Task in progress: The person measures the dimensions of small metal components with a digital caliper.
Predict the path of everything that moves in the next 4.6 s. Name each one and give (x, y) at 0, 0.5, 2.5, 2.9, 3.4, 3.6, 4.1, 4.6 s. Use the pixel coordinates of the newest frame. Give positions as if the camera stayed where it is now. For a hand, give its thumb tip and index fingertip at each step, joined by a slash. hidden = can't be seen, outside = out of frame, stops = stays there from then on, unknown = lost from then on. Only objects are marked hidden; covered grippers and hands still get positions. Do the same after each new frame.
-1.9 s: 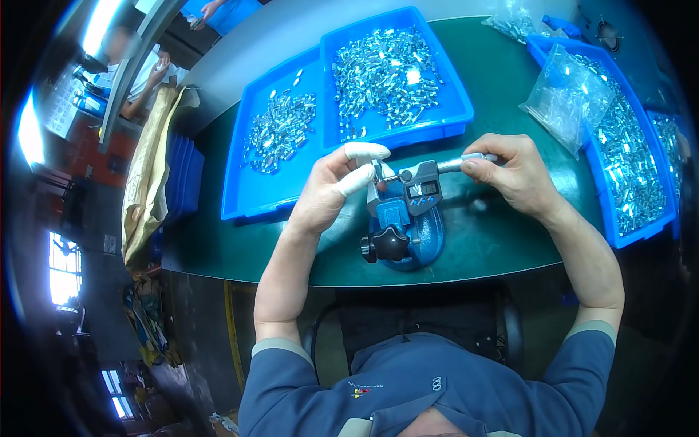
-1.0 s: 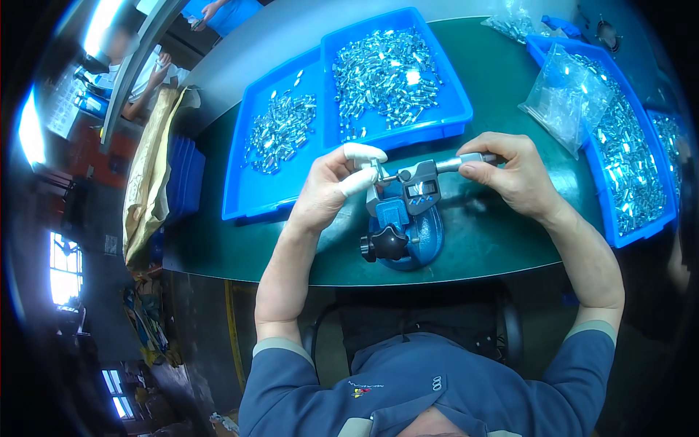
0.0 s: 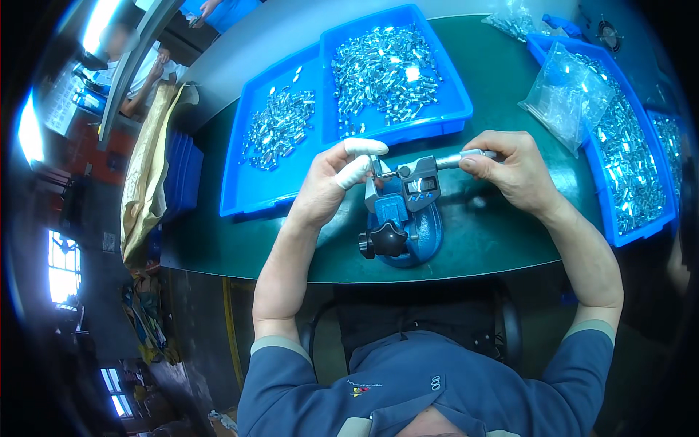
small shiny metal cylinder: hidden hidden hidden hidden (369, 154) (375, 165) stops
left hand: (371, 159)/(382, 150) (376, 166)/(383, 153) (344, 111)/(344, 97) (380, 111)/(380, 103) (365, 154)/(369, 134) (369, 166)/(373, 149) stops

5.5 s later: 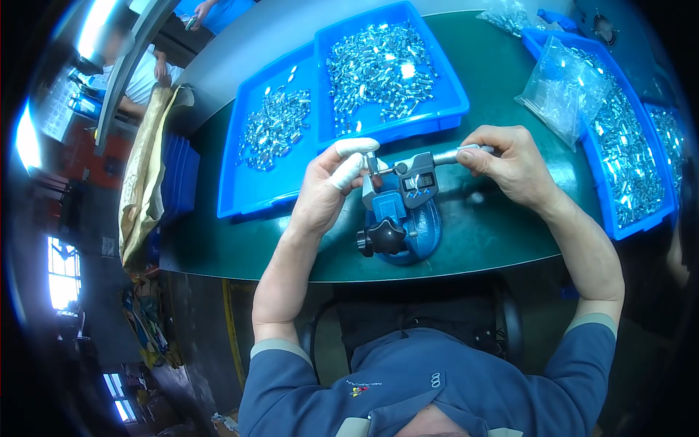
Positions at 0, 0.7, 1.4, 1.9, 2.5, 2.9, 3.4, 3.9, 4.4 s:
left hand: (359, 156)/(372, 145) (368, 162)/(372, 151) (365, 155)/(375, 150) (368, 159)/(376, 152) (319, 130)/(320, 118) (339, 108)/(336, 92) (355, 111)/(354, 99) (357, 115)/(356, 101) (361, 139)/(362, 126)

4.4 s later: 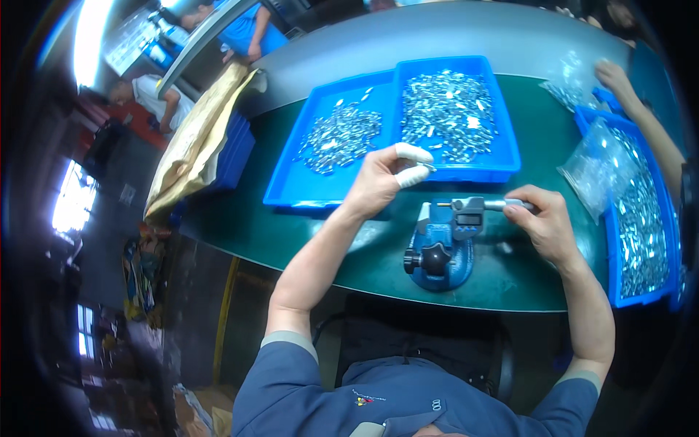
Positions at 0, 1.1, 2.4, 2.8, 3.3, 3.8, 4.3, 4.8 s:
small shiny metal cylinder: (427, 166) (442, 197) hidden (446, 199) (437, 197) stops
left hand: (426, 173)/(429, 161) (438, 192)/(446, 182) (447, 195)/(452, 183) (443, 188)/(454, 181) (437, 184)/(446, 185) (438, 193)/(444, 189) (440, 194)/(443, 190) (437, 188)/(444, 188)
right hand: (509, 210)/(508, 206) (510, 212)/(511, 205) (523, 199)/(520, 200) (518, 206)/(517, 207) (512, 206)/(512, 206) stops

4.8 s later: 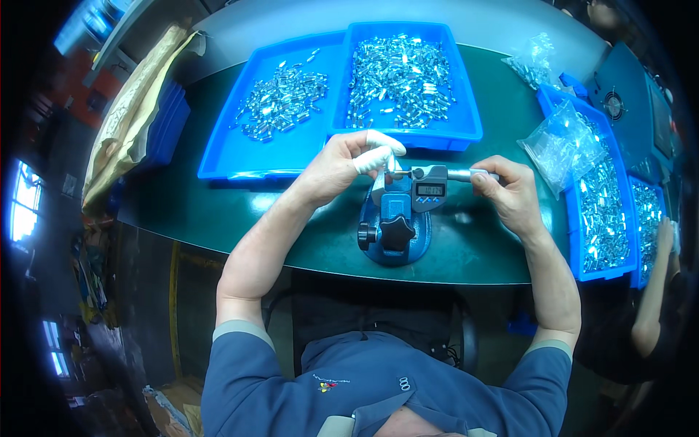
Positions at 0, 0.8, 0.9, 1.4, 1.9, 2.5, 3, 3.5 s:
small shiny metal cylinder: hidden hidden hidden hidden (366, 136) (382, 157) (388, 165) (389, 172)
left hand: (392, 154)/(399, 153) (296, 97)/(288, 83) (313, 102)/(308, 89) (357, 113)/(358, 107) (363, 143)/(363, 129) (379, 158)/(389, 140) (383, 167)/(393, 152) (385, 174)/(395, 159)

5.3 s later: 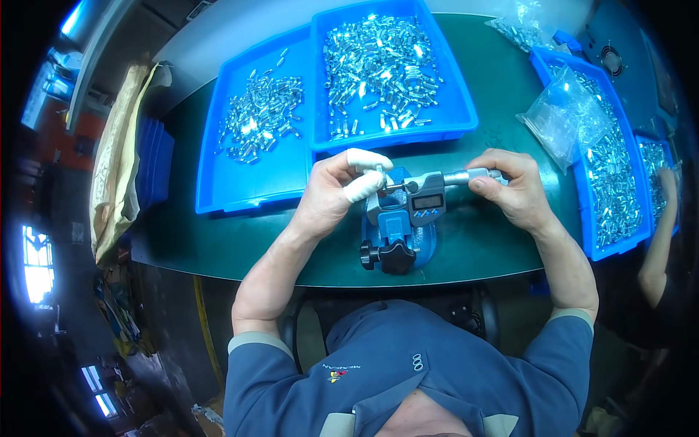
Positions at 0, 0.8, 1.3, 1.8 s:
left hand: (381, 177)/(385, 165) (377, 171)/(387, 164) (372, 169)/(378, 158) (324, 108)/(320, 90)

